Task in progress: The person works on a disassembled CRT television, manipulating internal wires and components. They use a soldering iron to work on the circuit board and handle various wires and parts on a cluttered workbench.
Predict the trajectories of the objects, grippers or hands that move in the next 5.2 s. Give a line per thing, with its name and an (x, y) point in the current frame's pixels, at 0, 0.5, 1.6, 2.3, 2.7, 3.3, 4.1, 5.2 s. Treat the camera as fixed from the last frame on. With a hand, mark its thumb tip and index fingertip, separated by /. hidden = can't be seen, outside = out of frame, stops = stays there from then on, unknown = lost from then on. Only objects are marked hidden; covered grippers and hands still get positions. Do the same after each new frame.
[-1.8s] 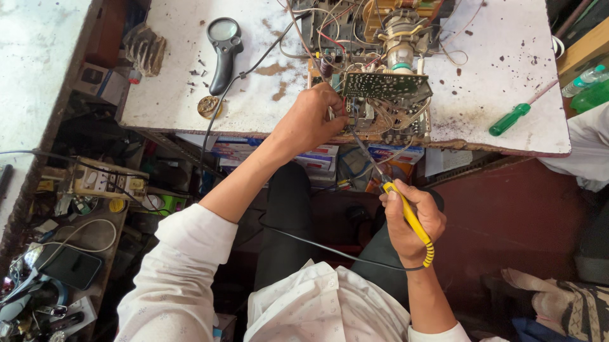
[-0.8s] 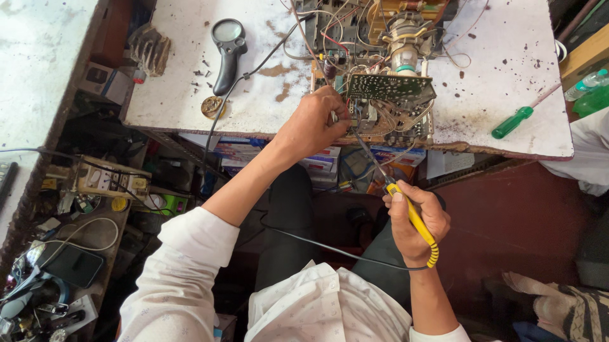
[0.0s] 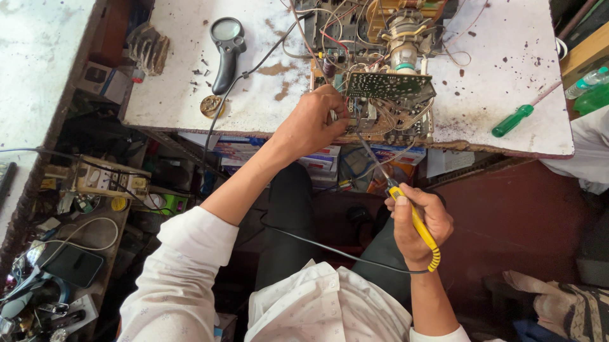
yellow soldering iron: (402, 200) (400, 199) (400, 197) (404, 196) (422, 201) (488, 194) (489, 192) (406, 195)
right hand: (402, 196)/(404, 188) (398, 194)/(401, 186) (402, 192)/(401, 186) (410, 191)/(404, 187) (431, 196)/(424, 193) (504, 189)/(487, 188) (502, 186)/(488, 188) (407, 193)/(408, 184)

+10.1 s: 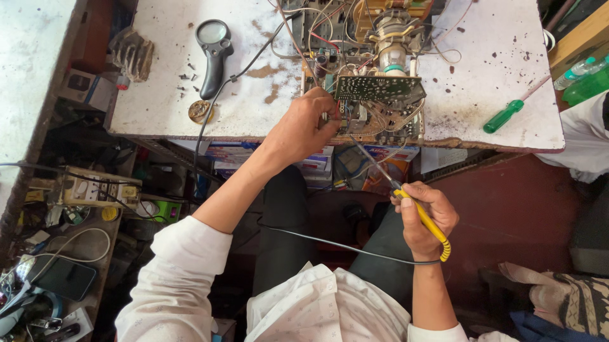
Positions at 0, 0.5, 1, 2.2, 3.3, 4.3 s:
yellow soldering iron: (405, 198) (406, 199) (407, 199) (405, 201) hidden (179, 113)
left hand: (337, 123)/(334, 118) (339, 124)/(335, 118) (336, 124)/(333, 111) (327, 121)/(342, 111) (232, 222)/(237, 212) (217, 201)/(207, 193)

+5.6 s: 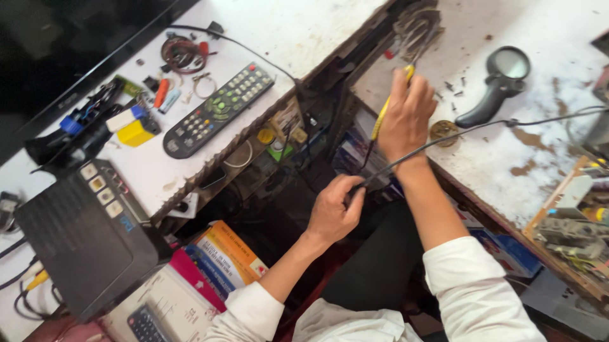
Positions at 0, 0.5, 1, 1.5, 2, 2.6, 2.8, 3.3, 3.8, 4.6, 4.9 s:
left hand: (362, 190)/(363, 181) (290, 137)/(281, 137) (294, 123)/(279, 138) (293, 121)/(273, 134) (265, 104)/(227, 86) (381, 265)/(371, 257) (406, 289)/(400, 285) (601, 303)/outside (601, 273)/outside (606, 276)/outside (601, 287)/outside
right hand: (394, 97)/(400, 69) (408, 115)/(420, 87) (427, 222)/(419, 191) (449, 301)/(446, 289) outside outside outside outside outside outside outside

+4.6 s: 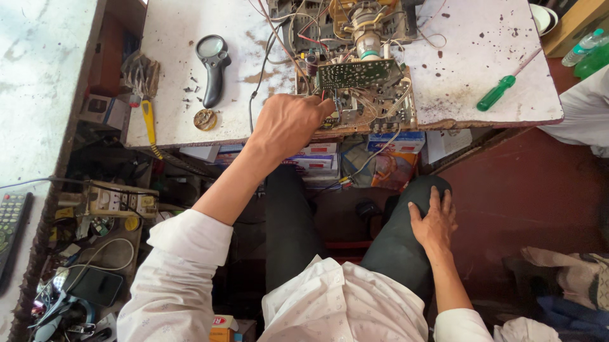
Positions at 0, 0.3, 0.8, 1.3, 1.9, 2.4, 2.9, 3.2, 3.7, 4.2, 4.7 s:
yellow soldering iron: (147, 111) (147, 111) (147, 111) (147, 111) (147, 111) (159, 116) (239, 102) (247, 133) (229, 137) (239, 125) (246, 143)
left hand: (314, 112)/(324, 108) (315, 120)/(327, 102) (133, 210)/(125, 218) (123, 203)/(93, 208) (125, 206)/(103, 209) (126, 200)/(111, 205) (123, 205)/(104, 209) (117, 209)/(94, 214) (117, 204)/(93, 208) (111, 203)/(82, 211) (211, 138)/(189, 124)
right hand: (410, 206)/(435, 187) (416, 203)/(441, 185) (400, 196)/(423, 176) (400, 225)/(422, 210) (197, 180)/(192, 170) (175, 146)/(163, 136) (246, 99)/(247, 88) (242, 132)/(242, 128) (221, 129)/(228, 134) (236, 113)/(246, 125) (245, 133)/(252, 139)

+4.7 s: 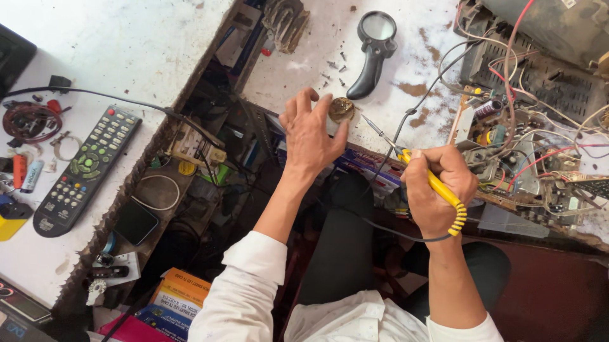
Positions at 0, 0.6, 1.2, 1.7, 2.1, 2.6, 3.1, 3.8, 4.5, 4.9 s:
yellow soldering iron: (415, 163) (394, 155) (390, 154) (412, 170) (448, 191) (464, 218) (540, 284) (586, 315) (581, 306) (581, 312)
thin red wire: (531, 166) (531, 166) (531, 166) (531, 166) (531, 166) (531, 166) (531, 166) (514, 161) stops
left hand: (345, 124)/(330, 97) (350, 125)/(332, 110) (350, 126)/(329, 111) (340, 128)/(316, 108) (201, 148)/(177, 140) (183, 146)/(159, 141) (260, 154)/(253, 151) (485, 172)/(480, 171) (489, 174)/(483, 173) (492, 176)/(482, 175)
right hand: (417, 152)/(418, 161) (392, 146)/(394, 152) (389, 147)/(393, 151) (416, 159)/(414, 168) (436, 177)/(429, 184) (446, 199)/(438, 205) (516, 262)/(506, 260) (540, 290)/(547, 285) (533, 280)/(545, 275) (525, 280)/(540, 279)

